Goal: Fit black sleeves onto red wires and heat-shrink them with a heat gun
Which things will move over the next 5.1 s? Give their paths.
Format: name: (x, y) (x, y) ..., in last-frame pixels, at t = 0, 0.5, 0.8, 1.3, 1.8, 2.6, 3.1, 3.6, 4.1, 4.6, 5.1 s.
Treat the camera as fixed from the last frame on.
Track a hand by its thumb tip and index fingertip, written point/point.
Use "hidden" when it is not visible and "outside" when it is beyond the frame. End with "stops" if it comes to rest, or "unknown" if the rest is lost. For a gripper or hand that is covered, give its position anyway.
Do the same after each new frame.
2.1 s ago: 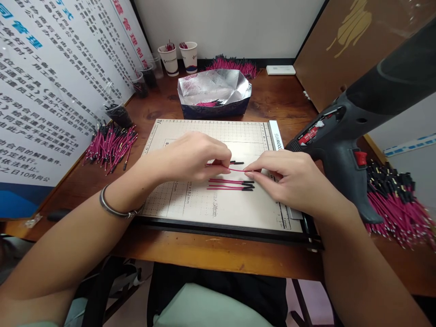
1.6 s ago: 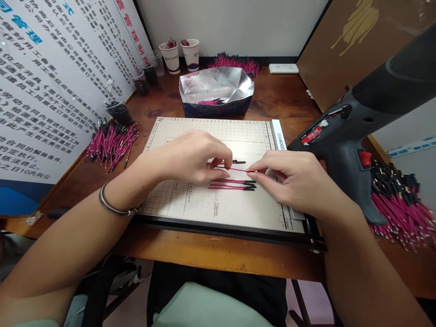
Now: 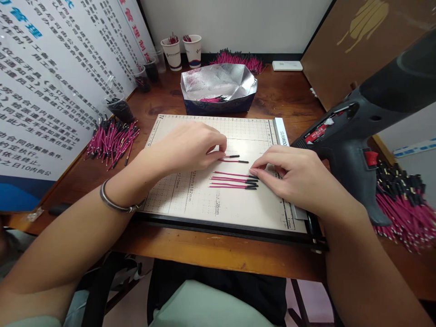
red wire with black sleeve: (228, 162) (227, 161) (227, 160) (230, 162) (239, 163) (243, 163) (243, 165) (238, 167) (238, 170) stops
left hand: (218, 151)/(217, 157) (216, 159)/(218, 161) (216, 158)/(219, 161) (218, 158)/(219, 162) (231, 156)/(229, 160) (230, 161)/(236, 171) (230, 162)/(236, 170) (230, 158)/(229, 165) (231, 163)/(214, 172) (223, 169)/(221, 177) (222, 164)/(214, 169)
right hand: (254, 167)/(252, 173) (254, 166)/(252, 171) (254, 166)/(252, 170) (251, 166)/(249, 161) (253, 163)/(248, 167) (252, 164)/(245, 168) (254, 164)/(247, 170) (252, 166)/(247, 173) (252, 167)/(246, 171) (257, 168)/(253, 175) (255, 168)/(252, 175)

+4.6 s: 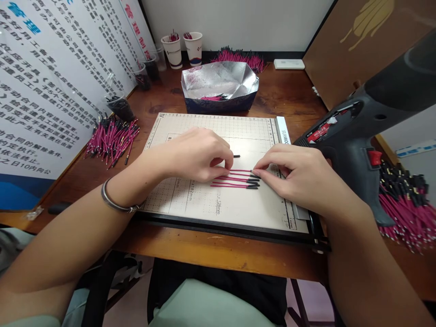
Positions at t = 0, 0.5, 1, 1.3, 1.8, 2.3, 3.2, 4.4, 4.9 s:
red wire with black sleeve: (232, 156) (232, 156) (230, 161) (240, 157) (243, 157) (244, 158) (241, 164) (239, 168) (239, 168)
left hand: (224, 168)/(222, 176) (223, 163)/(215, 168) (220, 156)/(219, 160) (230, 153)/(231, 157) (230, 156)/(229, 161) (231, 156)/(233, 161) (232, 157)/(231, 161) (234, 156)/(230, 162) (238, 150)/(234, 153)
right hand: (259, 167)/(255, 174) (257, 168)/(253, 174) (254, 163)/(250, 163) (254, 160)/(246, 158) (258, 157)/(251, 161) (260, 156)/(252, 161) (257, 164)/(250, 169) (263, 181)/(261, 190) (262, 182)/(259, 190)

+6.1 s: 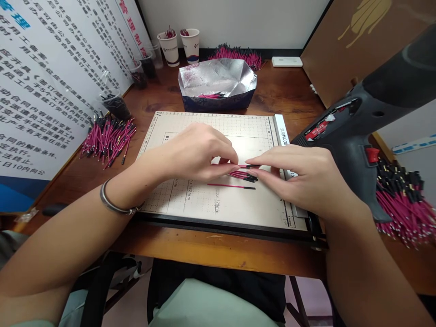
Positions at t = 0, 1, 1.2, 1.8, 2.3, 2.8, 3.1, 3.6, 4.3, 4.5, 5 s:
red wire with black sleeve: (240, 165) (244, 165) (244, 165) (247, 161) (250, 156) (249, 155) (250, 153) (252, 153) (242, 167) (229, 179) (228, 182)
left hand: (241, 168)/(233, 175) (238, 167)/(231, 173) (239, 168)/(231, 173) (241, 163)/(238, 167) (229, 157)/(240, 164) (235, 156)/(227, 166) (239, 154)/(213, 163) (250, 148)/(205, 160) (235, 153)/(213, 162) (222, 154)/(215, 159) (219, 162)/(216, 165)
right hand: (251, 167)/(245, 169) (257, 162)/(251, 170) (257, 163)/(249, 171) (261, 157)/(254, 169) (264, 155)/(260, 163) (264, 155)/(260, 164) (266, 153)/(262, 163) (266, 153)/(264, 163) (259, 163)/(256, 173) (251, 175)/(248, 183) (246, 183)/(248, 186)

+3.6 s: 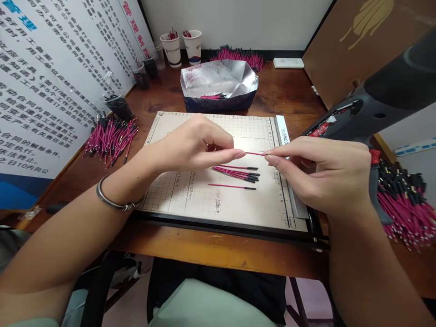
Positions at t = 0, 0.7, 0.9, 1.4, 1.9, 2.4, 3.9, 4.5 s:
red wire with black sleeve: (253, 153) (243, 168) (230, 180) (229, 183) (233, 181) hidden hidden hidden
left hand: (251, 149)/(207, 160) (236, 153)/(214, 163) (223, 154)/(216, 159) (220, 162)/(217, 166) (220, 165)/(222, 168) (221, 164)/(224, 169) (231, 181)/(225, 172) (226, 179)/(223, 172)
right hand: (267, 153)/(265, 163) (260, 164)/(257, 174) (251, 175)/(248, 183) (247, 184)/(248, 186) (250, 182)/(253, 187) (259, 169)/(258, 174) (256, 173)/(254, 179) (250, 179)/(248, 171)

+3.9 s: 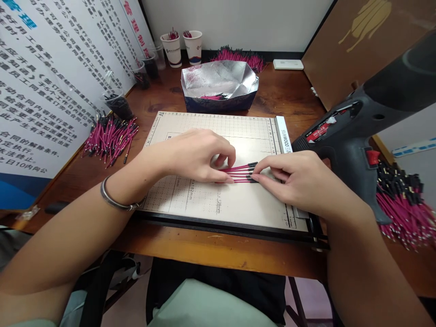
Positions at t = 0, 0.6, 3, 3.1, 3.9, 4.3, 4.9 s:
right hand: (257, 173)/(254, 180) (251, 180)/(248, 171) (264, 157)/(262, 162) (270, 150)/(267, 156) (325, 225)/(299, 193) (322, 213)/(309, 207) (327, 200)/(313, 179)

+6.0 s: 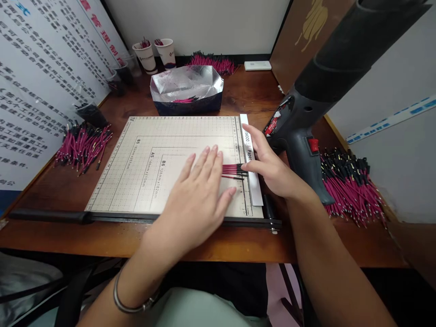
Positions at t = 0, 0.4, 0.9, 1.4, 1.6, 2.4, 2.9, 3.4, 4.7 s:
left hand: (237, 190)/(227, 155) (240, 203)/(236, 172) (250, 202)/(235, 169) (241, 196)/(235, 170) (240, 197)/(234, 171) (232, 186)/(236, 163) (234, 190)/(230, 160) (242, 201)/(236, 169) (242, 203)/(233, 169)
right hand: (239, 165)/(236, 127) (237, 180)/(229, 160) (246, 179)/(237, 163) (246, 182)/(236, 161) (245, 182)/(235, 161) (243, 174)/(233, 161) (242, 161)/(242, 164) (245, 181)/(236, 165) (238, 167)/(239, 165)

